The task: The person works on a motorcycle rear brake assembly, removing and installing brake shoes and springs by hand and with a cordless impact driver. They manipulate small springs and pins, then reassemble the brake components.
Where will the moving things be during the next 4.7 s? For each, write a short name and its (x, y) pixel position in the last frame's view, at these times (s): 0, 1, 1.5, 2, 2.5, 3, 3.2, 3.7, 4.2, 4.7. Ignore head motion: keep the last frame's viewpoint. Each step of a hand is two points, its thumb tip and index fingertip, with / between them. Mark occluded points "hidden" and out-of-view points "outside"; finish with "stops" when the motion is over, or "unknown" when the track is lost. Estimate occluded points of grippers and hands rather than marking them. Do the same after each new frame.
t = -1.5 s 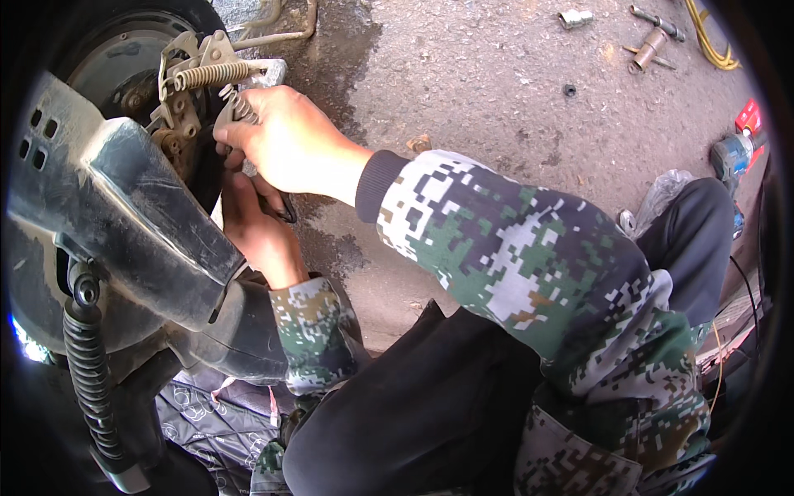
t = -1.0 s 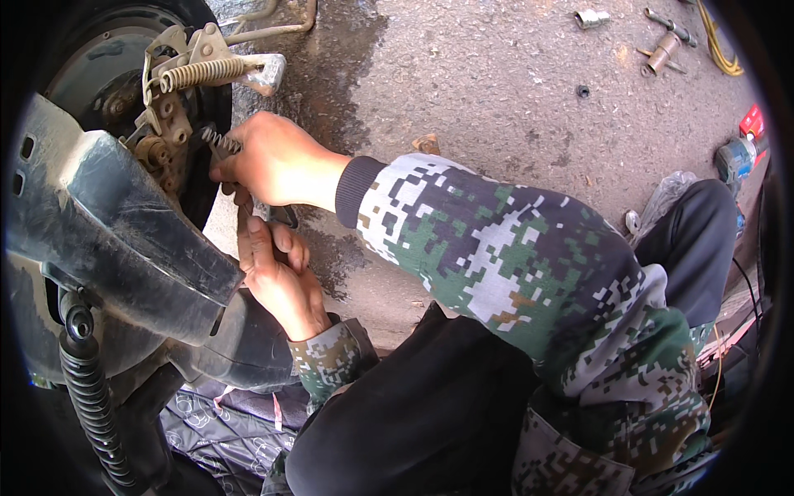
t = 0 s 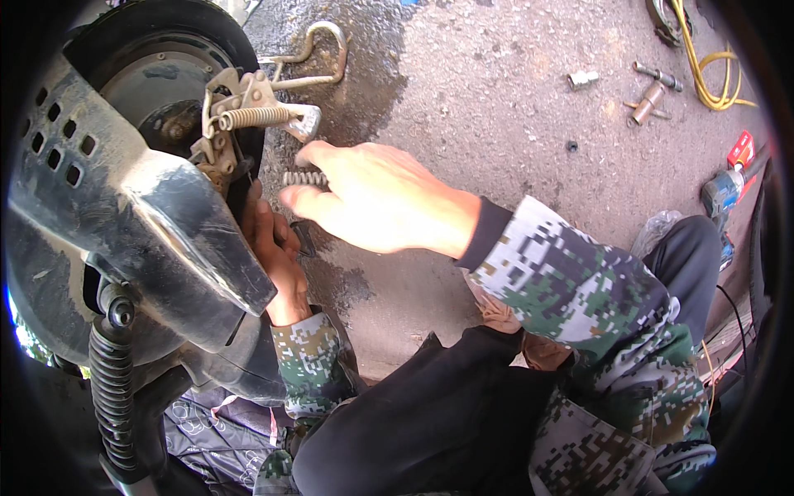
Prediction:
small coil spring: (306, 180) (327, 116) (327, 116) hidden hidden hidden hidden hidden hidden hidden
brake cable with threaded rod end: (247, 174) (243, 149) (244, 149) (244, 150) (257, 157) (269, 165) (270, 165) (274, 166) (273, 174) hidden
left hand: (260, 201)/(257, 182) (243, 212)/(237, 194) (243, 213)/(238, 193) (248, 216)/(243, 196) (251, 223)/(248, 205) (257, 210)/(256, 192) (256, 182)/(262, 174) (260, 196)/(264, 193) (262, 196)/(267, 188) (266, 197)/(273, 193)
right hand: (315, 191)/(327, 172) (302, 133)/(285, 134) (286, 115)/(261, 109) (281, 112)/(256, 116) (268, 113)/(239, 122) (257, 140)/(239, 129) (257, 139)/(239, 127) (249, 144)/(232, 134) (254, 152)/(235, 138) (273, 144)/(253, 147)

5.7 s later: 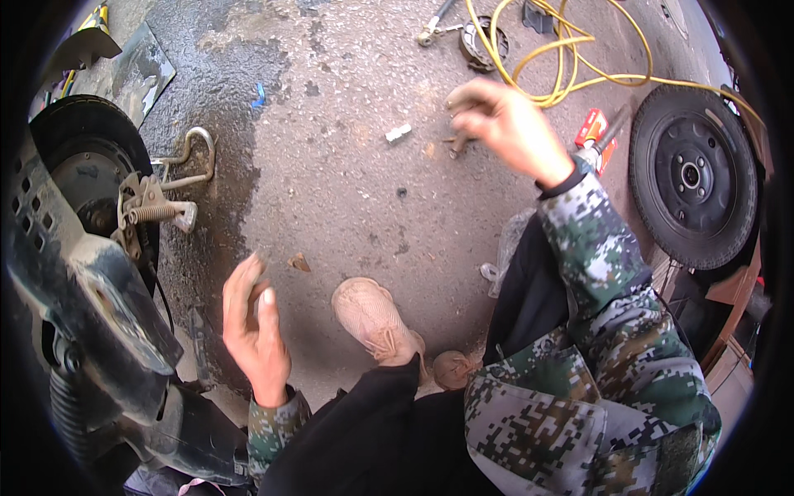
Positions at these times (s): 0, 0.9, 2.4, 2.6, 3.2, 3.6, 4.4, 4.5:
thin metal punch rod: hidden (464, 135) hidden (489, 139) (489, 139) (489, 139) hidden hidden
gray plastic bag: (511, 246) (511, 246) (511, 246) (511, 246) (551, 255) (549, 248) (518, 271) (518, 271)
left hand: (265, 294)/(259, 266) (533, 389)/(529, 376) (303, 258)/(287, 247) (294, 250)/(272, 224) (309, 238)/(279, 203) (306, 234)/(275, 199) (330, 231)/(306, 200) (332, 234)/(306, 202)
right hand: (461, 126)/(453, 110) (481, 138)/(481, 124) (468, 157)/(463, 124) (492, 166)/(492, 133) (523, 242)/(565, 210) (514, 222)/(550, 196) (471, 130)/(476, 99) (440, 134)/(442, 103)

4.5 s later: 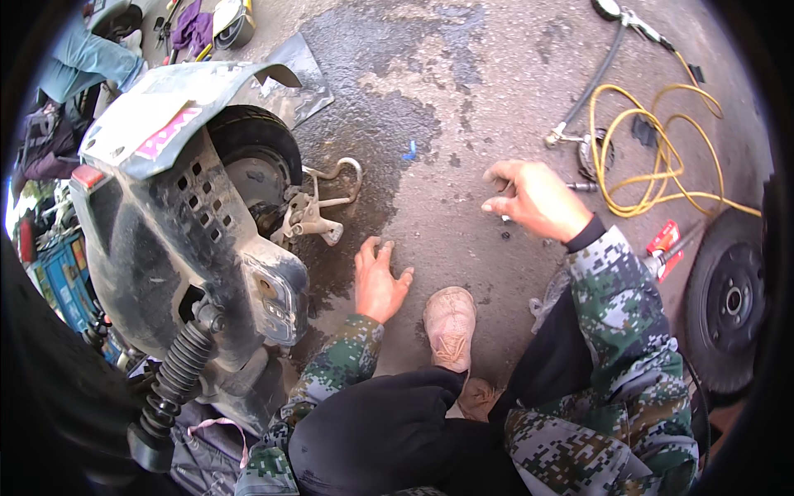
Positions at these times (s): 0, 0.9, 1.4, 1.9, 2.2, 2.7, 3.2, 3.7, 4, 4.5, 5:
yellow and black portable air pump: (233, 22) (233, 22) (233, 22) (233, 22) (233, 22) (233, 22) (250, 17) outside stops
right hand: (495, 207)/(499, 180) (671, 166)/(666, 133) unknown

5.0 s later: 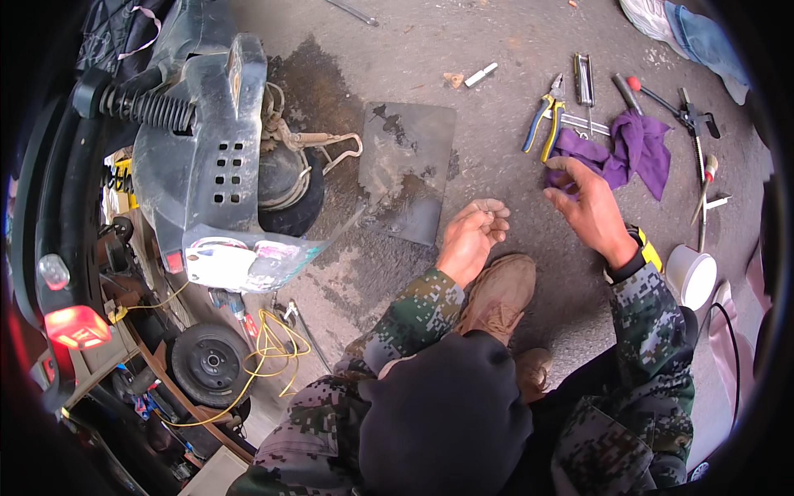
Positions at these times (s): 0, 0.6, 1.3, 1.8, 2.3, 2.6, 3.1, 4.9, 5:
blue cordless impact driver: (228, 300) (228, 300) (228, 300) (228, 300) (228, 300) (228, 300) (228, 300) (204, 398) (207, 402)
left hand: (488, 206)/(499, 204) (442, 181)/(464, 204) (459, 243)/(464, 229) (421, 250)/(430, 243) (347, 456)/(350, 435) outside (284, 474)/(286, 471) (205, 417)/(211, 387) (212, 420)/(218, 392)
right hand: (551, 196)/(554, 165) (531, 222)/(534, 204) (499, 251)/(501, 232) (471, 228)/(482, 210) (442, 379)/(454, 353) (440, 438)/(450, 422) (350, 427)/(361, 415) (216, 398)/(218, 387) (218, 401)/(220, 390)

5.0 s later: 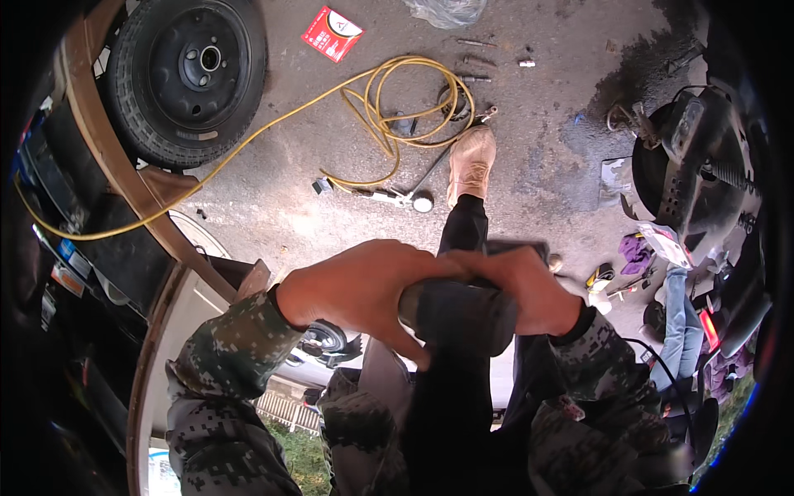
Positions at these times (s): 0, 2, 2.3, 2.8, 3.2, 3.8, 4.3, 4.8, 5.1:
blue cordless impact driver: (462, 315) (636, 337) (649, 296) (659, 262) (637, 236) (653, 263) (665, 250) (660, 244) (649, 236)
long steel socket: (661, 276) (661, 276) (661, 276) (661, 276) (661, 276) (659, 237) (691, 250) (684, 254) (671, 230)
left hand: (415, 348)/(455, 275) (639, 273)/(633, 270) (643, 224)/(637, 221) (643, 206)/(638, 201) (656, 205)/(652, 197) (646, 235)/(647, 230) (675, 180)/(669, 184) (663, 187)/(653, 195) (655, 192)/(645, 202)
right hand: (474, 305)/(449, 265) (624, 331)/(625, 328) (641, 293)/(640, 290) (653, 253)/(652, 249) (640, 241)/(640, 237) (650, 260)/(650, 247) (658, 252)/(657, 248) (650, 252)/(649, 245) (639, 245)/(641, 240)

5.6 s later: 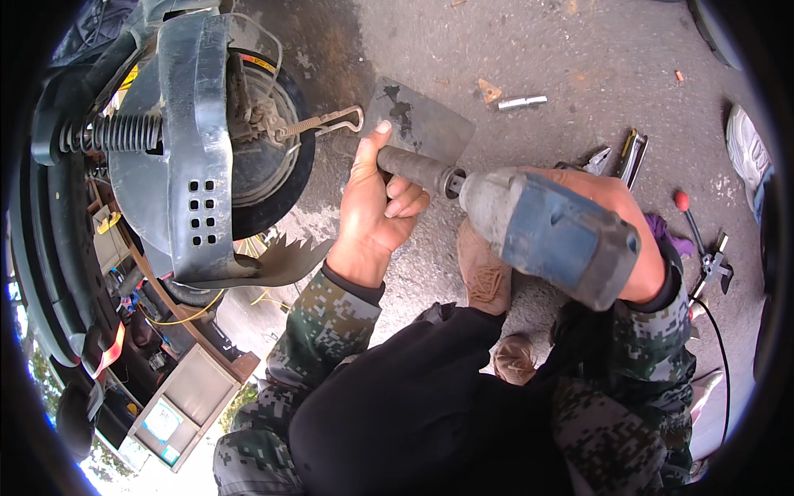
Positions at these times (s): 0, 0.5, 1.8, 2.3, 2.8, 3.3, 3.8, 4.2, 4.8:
blue cordless impact driver: (552, 233) (574, 164) (463, 43) (452, 46) (429, 35) (427, 39) (425, 39) (421, 39) (413, 32)
long steel socket: (418, 170) (392, 160) (318, 72) (305, 79) (298, 74) (296, 78) (293, 79) (286, 84) (284, 84)
left hand: (375, 124)/(394, 162) (377, 147)/(424, 131) (279, 74)/(321, 89) (274, 86)/(307, 81) (256, 89)/(309, 87) (258, 89)/(314, 86) (258, 88)/(312, 85) (267, 94)/(316, 99) (289, 113)/(341, 99)
right hand: (539, 242)/(529, 191) (563, 223)/(516, 197) (449, 87)/(432, 94) (436, 99)/(462, 122) (414, 89)/(431, 103) (414, 95)/(430, 104) (412, 99)/(424, 105) (408, 91)/(416, 102) (399, 85)/(396, 95)

